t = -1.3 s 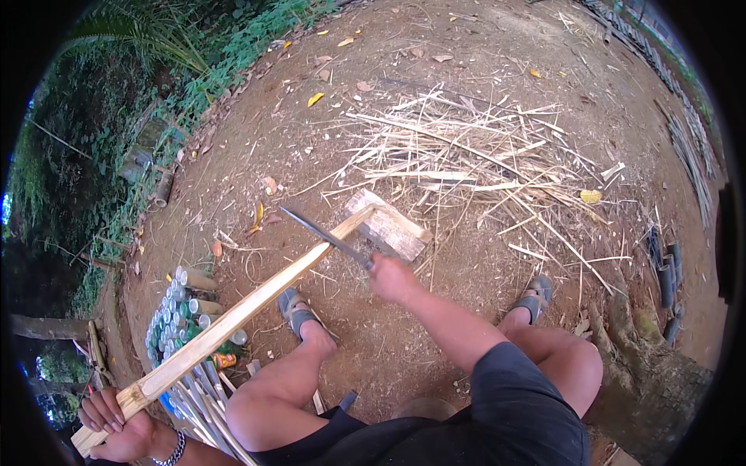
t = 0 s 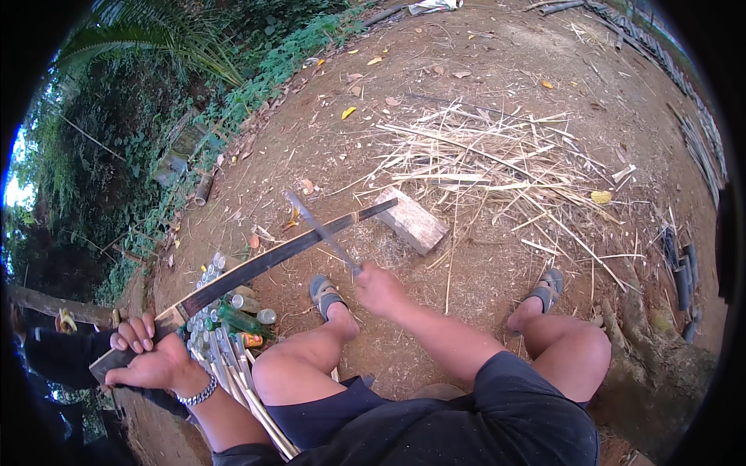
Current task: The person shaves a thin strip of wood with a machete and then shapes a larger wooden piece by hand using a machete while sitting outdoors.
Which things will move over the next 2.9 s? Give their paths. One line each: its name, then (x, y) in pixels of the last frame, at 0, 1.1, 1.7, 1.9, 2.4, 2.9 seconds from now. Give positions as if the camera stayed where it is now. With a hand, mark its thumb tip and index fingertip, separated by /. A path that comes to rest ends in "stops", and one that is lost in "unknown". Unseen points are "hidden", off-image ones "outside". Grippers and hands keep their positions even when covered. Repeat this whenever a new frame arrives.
machete: (325, 235) (373, 220) (389, 219) (363, 231) (408, 225) (380, 229)
long bamboo strip: (239, 275) (262, 274) (266, 277) stops
left hand: (103, 386)/(123, 348) (95, 382)/(122, 362) (102, 377)/(121, 365) (111, 383)/(124, 373) stops
right hand: (362, 287)/(364, 276) (409, 254)/(416, 251) (416, 249)/(419, 243) (413, 260)/(415, 255) (428, 256)/(429, 249) (407, 265)/(411, 259)

